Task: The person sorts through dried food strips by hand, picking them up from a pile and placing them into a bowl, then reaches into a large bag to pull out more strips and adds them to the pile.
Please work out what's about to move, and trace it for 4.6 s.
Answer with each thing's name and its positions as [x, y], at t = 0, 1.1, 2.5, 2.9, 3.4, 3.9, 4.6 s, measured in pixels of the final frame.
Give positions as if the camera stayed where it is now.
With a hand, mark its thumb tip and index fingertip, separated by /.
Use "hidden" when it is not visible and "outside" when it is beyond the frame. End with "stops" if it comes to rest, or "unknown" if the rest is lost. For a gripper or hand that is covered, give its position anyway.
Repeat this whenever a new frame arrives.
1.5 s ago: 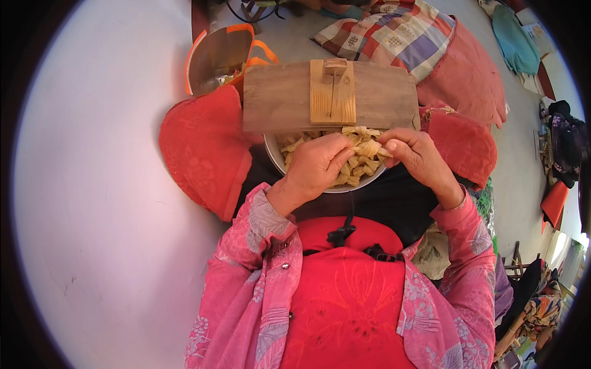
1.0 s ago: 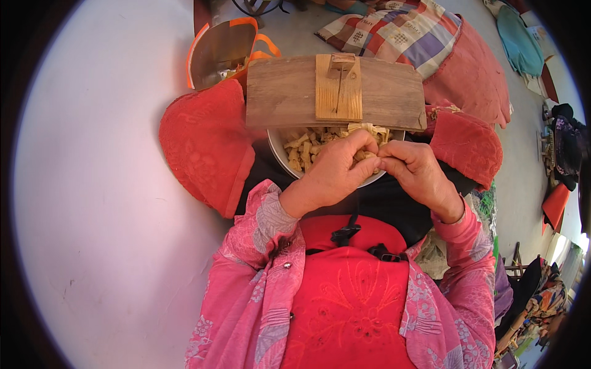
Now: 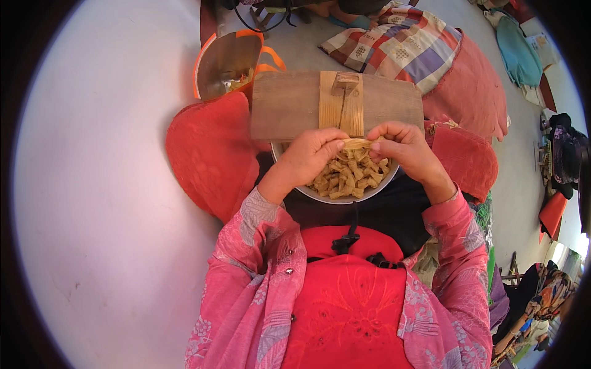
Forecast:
short dried tofu strip: [356, 144] [276, 74] hidden hidden hidden hidden hidden
white woven sack: [427, 263] [427, 263] [427, 263] [427, 263] [427, 263] [453, 238] [475, 222]
left hand: [345, 145]/[347, 147] [266, 77]/[271, 80] [332, 177]/[330, 160] [323, 173]/[321, 170] [352, 183]/[366, 164] [342, 173]/[362, 156] [433, 223]/[436, 220]
right hand: [374, 144]/[369, 141] [373, 145]/[371, 134] [358, 191]/[367, 165] [327, 178]/[328, 154] [441, 230]/[438, 227] [436, 238]/[435, 232] [442, 194]/[446, 181]

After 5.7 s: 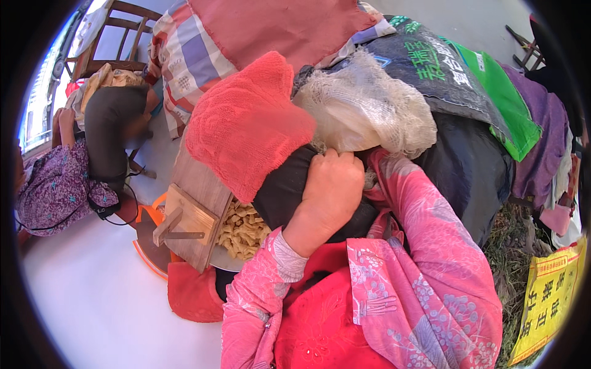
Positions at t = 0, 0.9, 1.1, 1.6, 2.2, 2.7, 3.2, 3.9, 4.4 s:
bunch of long dried tofu strips: hidden [402, 149] [451, 154] [506, 183] [486, 225] [263, 333] [259, 246] stops
white woven sack: [368, 113] [393, 122] [399, 132] [398, 129] [391, 175] stops
left hand: [350, 174]/[349, 172] [352, 169]/[351, 168] [351, 178]/[351, 177] [357, 179]/[356, 177] [236, 247]/[262, 237] [177, 270]/[182, 264] [260, 215]/[249, 201] [267, 224]/[255, 210] [252, 226]/[242, 214]
right hand: [358, 140]/[356, 127] [421, 154]/[424, 140] [485, 164]/[498, 144] [563, 239]/[568, 203] [528, 258]/[539, 198] [243, 328]/[213, 296] [267, 208]/[251, 196] [304, 195]/[301, 179] [261, 200]/[251, 187]

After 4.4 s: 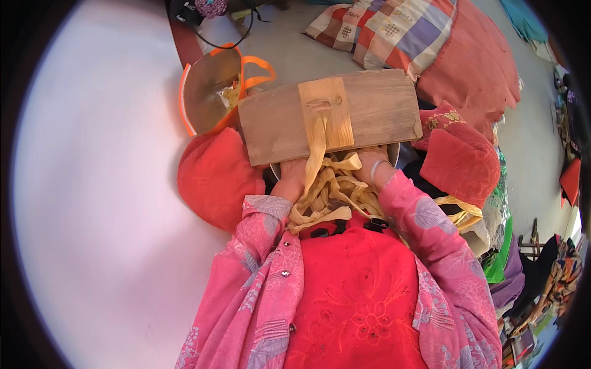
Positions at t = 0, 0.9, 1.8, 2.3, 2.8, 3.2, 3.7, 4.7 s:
bunch of long dried tofu strips: [331, 192] [331, 192] [399, 223] [321, 203] [272, 199] [295, 180] [329, 187] [338, 190]
white woven sack: [476, 235] [476, 235] [476, 235] [476, 235] [476, 235] [476, 235] [459, 221] [474, 229]
left hand: [311, 168]/[309, 150] [313, 183]/[316, 170] [394, 242]/[432, 209] [236, 255]/[206, 189] [260, 225]/[268, 202] [298, 201]/[305, 193] [300, 186]/[315, 165] [405, 238]/[423, 232]
right hand: [350, 162]/[348, 145] [425, 197]/[430, 185] [403, 256]/[415, 240] [282, 278]/[279, 224] [299, 227]/[292, 209] [341, 216]/[344, 203] [435, 222]/[438, 219] [437, 225]/[440, 219]

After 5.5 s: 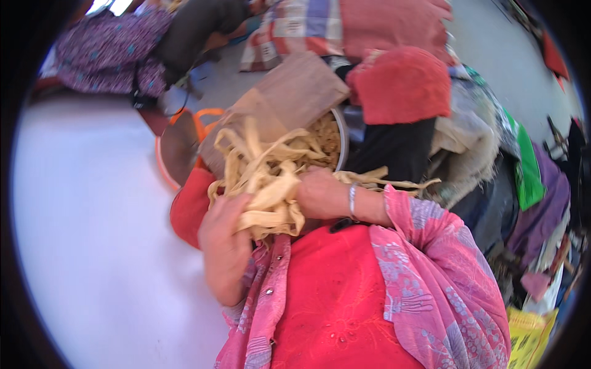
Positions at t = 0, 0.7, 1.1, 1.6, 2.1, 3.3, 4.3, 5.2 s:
bunch of long dried tofu strips: [268, 180] [277, 177] [286, 165] [300, 174] [300, 174] [289, 138] [268, 125] [279, 139]
metal bowl of tofu knots: [321, 140] [321, 140] [321, 140] [302, 150] [300, 152] [291, 121] [263, 135] [280, 130]
wooden board with cutter: [277, 106] [277, 106] [277, 106] [268, 120] [274, 117] [261, 86] [226, 106] [245, 100]
left hand: [242, 225]/[248, 197] [317, 180]/[313, 168] [262, 205]/[242, 190] [225, 175]/[225, 177] [224, 168]/[230, 163] [227, 136]/[233, 141] [279, 149]/[274, 140] [276, 157]/[256, 158]
right hand: [302, 212]/[298, 200] [324, 173]/[315, 141] [332, 199]/[313, 171] [342, 124]/[349, 102] [344, 128]/[344, 115] [319, 124]/[310, 110] [285, 160]/[282, 109] [304, 154]/[281, 138]

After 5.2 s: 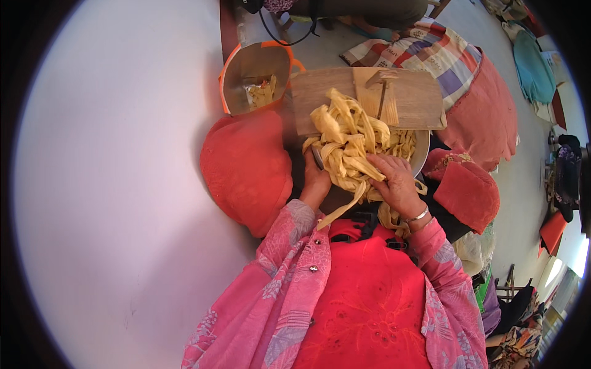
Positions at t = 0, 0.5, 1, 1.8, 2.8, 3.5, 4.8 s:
bunch of long dried tofu strips: [353, 148] [363, 140] [359, 157] [338, 158] [353, 158] [356, 167] [339, 150]
metal bowl of tofu knots: [374, 149] [407, 151] [392, 148] [383, 171] [407, 164] stops
wooden board with cutter: [369, 100] [374, 99] [369, 98] [373, 117] [376, 111] stops
left hand: [337, 158]/[314, 142] [366, 155]/[371, 144] [382, 201]/[391, 181] [361, 212]/[369, 194] [364, 197]/[362, 190] [341, 172]/[344, 153] [402, 205]/[411, 196]
right hand: [374, 181]/[371, 157] [365, 173]/[357, 155] [409, 154]/[414, 144] [396, 190]/[397, 184] [391, 217]/[394, 211] [398, 225]/[407, 205] [432, 199]/[429, 199]

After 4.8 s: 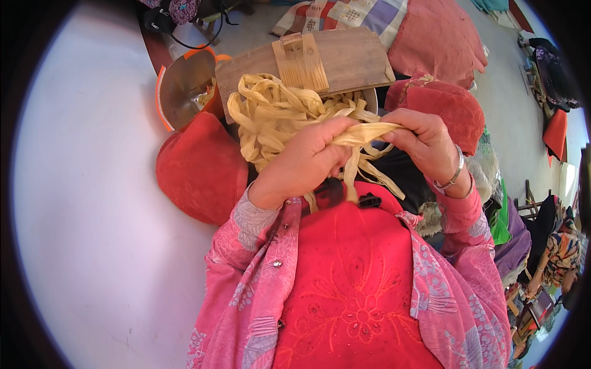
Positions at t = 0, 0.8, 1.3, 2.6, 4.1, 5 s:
long dried tofu strip: [365, 135] [345, 89] [343, 116] [333, 118] [305, 78] [333, 137]
left hand: [351, 149]/[361, 136] [349, 102]/[357, 93] [330, 120]/[334, 101] [312, 118]/[311, 114] [289, 81]/[290, 80] [322, 143]/[325, 144]
right hand: [386, 129]/[384, 131] [343, 86]/[333, 74] [337, 110]/[333, 122] [346, 115]/[354, 120] [321, 72]/[318, 72] [350, 127]/[354, 128]

